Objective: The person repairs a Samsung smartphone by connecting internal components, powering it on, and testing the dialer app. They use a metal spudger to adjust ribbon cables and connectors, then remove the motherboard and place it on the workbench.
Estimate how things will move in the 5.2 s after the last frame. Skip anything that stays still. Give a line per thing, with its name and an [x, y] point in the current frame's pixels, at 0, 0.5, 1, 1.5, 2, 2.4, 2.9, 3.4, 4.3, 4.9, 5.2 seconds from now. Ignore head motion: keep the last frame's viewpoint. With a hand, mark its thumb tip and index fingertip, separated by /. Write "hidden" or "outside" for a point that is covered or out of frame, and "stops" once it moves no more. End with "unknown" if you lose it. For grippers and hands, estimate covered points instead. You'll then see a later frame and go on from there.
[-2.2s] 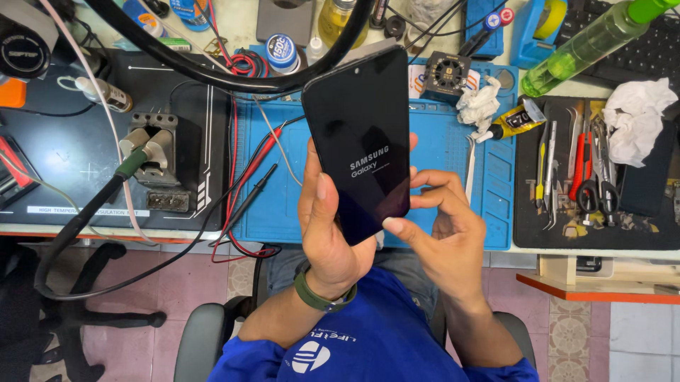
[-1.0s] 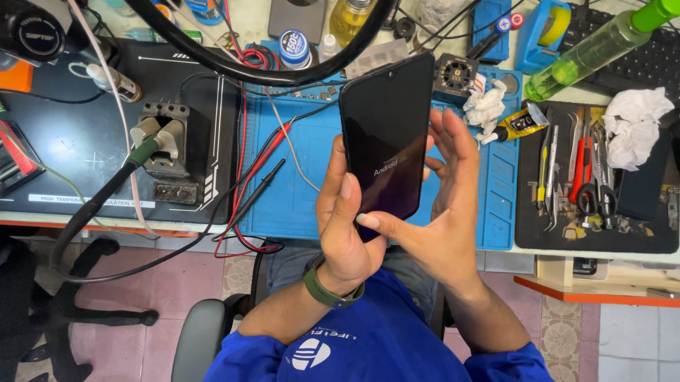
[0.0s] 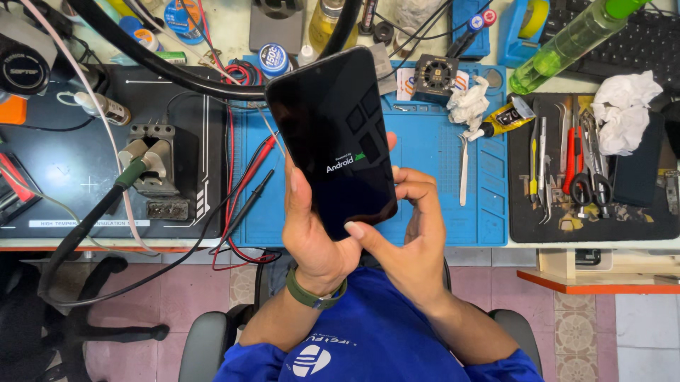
black Samsung smartphone: [334, 143] [355, 151] [386, 168] [405, 170] [405, 167] [401, 164] [448, 31] [382, 97] [384, 97] [365, 107] [392, 136]
white charging cable: [274, 138] [286, 152] [294, 164] [297, 176] [298, 173] [292, 173] [299, 142] [281, 184] [288, 161] [293, 145] [309, 156]
left hand: [290, 173]/[317, 117] [308, 174]/[343, 119] [332, 182]/[373, 126] [351, 173]/[396, 121] [350, 169]/[395, 122] [349, 162]/[391, 120] [379, 12]/outside [329, 83]/[390, 56] [334, 103]/[364, 55] [317, 121]/[345, 58] [348, 152]/[375, 86]
right hand: [353, 228]/[388, 192] [370, 219]/[429, 160] [420, 136]/[450, 89] [452, 97]/[462, 77] [452, 90]/[459, 80] [483, 89]/[464, 81] [510, 142]/[505, 115] [400, 225]/[401, 185] [389, 253]/[374, 201] [394, 191]/[410, 181] [405, 162]/[472, 136]

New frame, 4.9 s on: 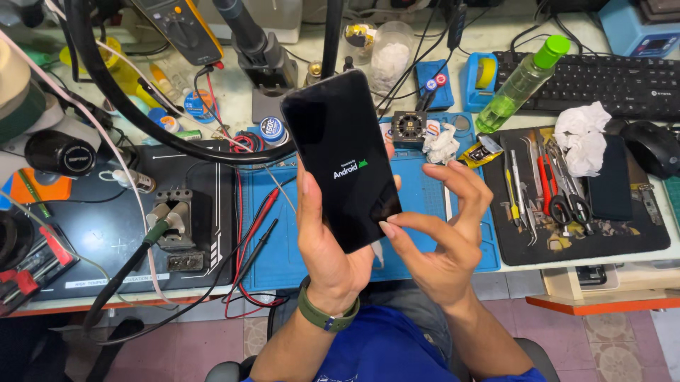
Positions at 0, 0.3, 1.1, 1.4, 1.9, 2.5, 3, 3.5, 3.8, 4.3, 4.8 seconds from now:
black Samsung smartphone: [343, 161] [370, 182] [354, 184] [367, 183] [403, 145] [387, 185] [456, 176] [463, 186] [515, 148] [466, 154] [462, 163]
white charging cable: [287, 197] [300, 205] [295, 200] [297, 205] [299, 206] [289, 222] [298, 250] [305, 251] [307, 213] [305, 237] [309, 241]
left hand: [303, 176]/[325, 125] [330, 199]/[352, 144] [317, 183]/[346, 153] [330, 183]/[358, 158] [359, 144]/[386, 102] [357, 211]/[372, 173] [455, 223]/[467, 202] [464, 227]/[483, 213] [499, 202]/[543, 187] [471, 194]/[493, 173] [471, 197]/[493, 181]
right hand: [381, 229]/[393, 218] [386, 203]/[438, 175] [364, 216]/[387, 162] [374, 213]/[389, 170] [395, 188]/[447, 134] [379, 226]/[414, 194] [438, 221]/[427, 203] [448, 225]/[443, 190] [494, 193]/[465, 160] [462, 192]/[438, 174] [452, 203]/[440, 182]

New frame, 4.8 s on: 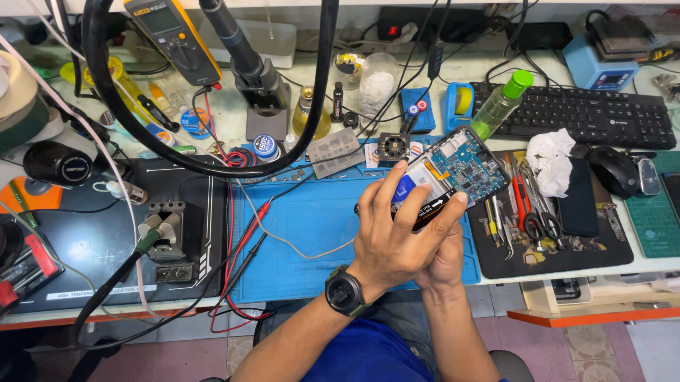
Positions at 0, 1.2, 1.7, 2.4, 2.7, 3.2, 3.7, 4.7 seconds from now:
black Samsung smartphone: [441, 180] [409, 176] [359, 176] [363, 190] [362, 195] [359, 199] [346, 195] [328, 201]
white charging cable: [297, 251] [302, 240] [290, 216] [284, 225] [278, 239] [278, 240] [277, 233] [266, 230]
left hand: [449, 212]/[467, 197] [407, 207]/[405, 174] [321, 172]/[364, 149] [320, 189]/[360, 160] [318, 196]/[359, 166] [318, 200]/[353, 170] [307, 197]/[342, 167] [289, 203]/[327, 172]
right hand: [433, 218]/[422, 198] [409, 220]/[402, 200] [416, 216]/[413, 216] [390, 232]/[405, 209] [389, 233]/[406, 209] [360, 244]/[396, 191] [358, 257]/[381, 238] [389, 142]/[410, 118]

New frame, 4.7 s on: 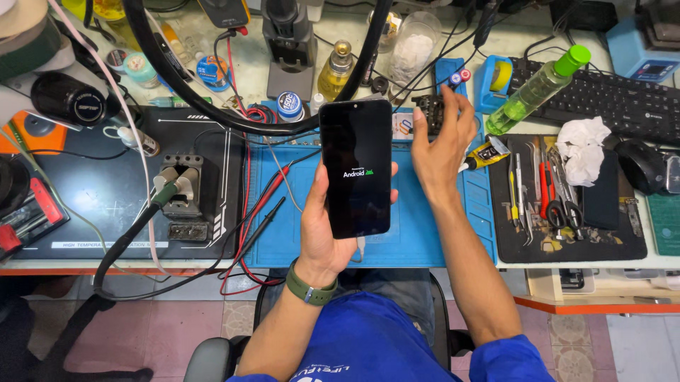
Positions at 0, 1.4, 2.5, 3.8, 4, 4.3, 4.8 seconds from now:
black Samsung smartphone: [357, 169] [388, 178] [396, 187] [375, 165] stops
small black cooling fan: [429, 114] [465, 212] [410, 81] [425, 234] stops
white charging cable: [290, 193] [305, 199] [305, 206] [299, 202] stops
left hand: [318, 166]/[357, 138] [351, 179]/[377, 143] [360, 180]/[390, 153] [340, 165]/[363, 133] [342, 167]/[367, 134] [343, 170]/[369, 136] [341, 170]/[374, 141]
right hand: [418, 114]/[443, 90] [458, 227]/[474, 186] [390, 124]/[393, 40] [394, 263]/[462, 226] [392, 272]/[456, 233] [395, 273]/[454, 235] [398, 270]/[451, 234]

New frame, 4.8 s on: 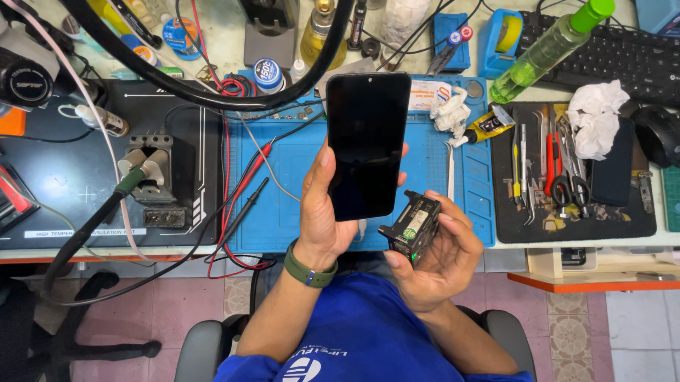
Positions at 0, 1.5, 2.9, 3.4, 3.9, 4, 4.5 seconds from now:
black Samsung smartphone: [365, 146] [360, 149] [341, 144] [346, 143] [353, 147] [361, 153] [381, 168]
small black cooling fan: [411, 227] [393, 246] [417, 220] [359, 256] [419, 219] [445, 185] [410, 69]
white charging cable: [277, 184] [277, 181] [272, 177] [272, 171] [275, 174] [277, 178] [287, 195]
left hand: [323, 149]/[362, 114] [320, 152]/[352, 113] [301, 143]/[348, 119] [304, 142]/[354, 119] [312, 147]/[358, 122] [318, 151]/[364, 127] [341, 162]/[375, 125]
right hand: [388, 256]/[445, 217] [364, 262]/[417, 214] [389, 246]/[439, 201] [340, 277]/[383, 239] [399, 244]/[452, 194] [426, 212]/[479, 158] [380, 118]/[431, 9]

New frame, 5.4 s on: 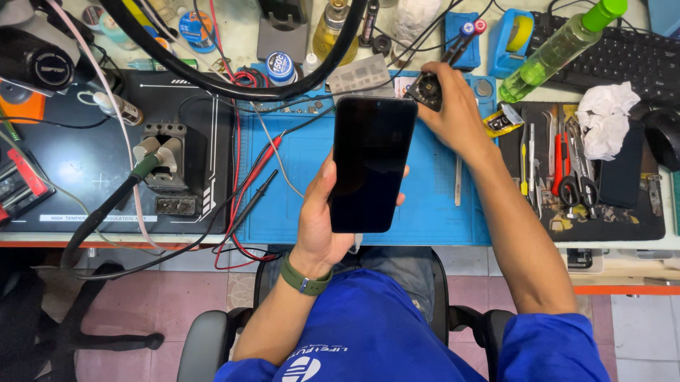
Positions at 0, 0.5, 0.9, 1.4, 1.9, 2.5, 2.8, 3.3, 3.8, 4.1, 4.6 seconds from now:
black Samsung smartphone: [371, 164] [381, 164] [374, 159] [338, 142] [305, 148] [357, 172] [359, 165] [377, 171] [383, 167] stops
white charging cable: [285, 178] [291, 181] [288, 179] [276, 163] [351, 226] [286, 167] stops
left hand: [327, 163]/[367, 128] [338, 164]/[370, 132] [329, 159]/[361, 125] [298, 152]/[326, 113] [273, 188]/[285, 133] [311, 189]/[349, 142] [308, 184]/[356, 137] [325, 181]/[369, 137] [331, 175]/[373, 136] [330, 174]/[368, 135] [328, 172]/[367, 138]
right hand: [414, 104]/[426, 68] [375, 221]/[383, 188] [370, 229]/[375, 192] [351, 232]/[365, 221] [345, 231]/[357, 220] [386, 195]/[391, 109] [451, 243]/[411, 196] [405, 199]/[424, 111] [396, 220]/[407, 153] [359, 239]/[361, 185] [376, 231]/[380, 178]

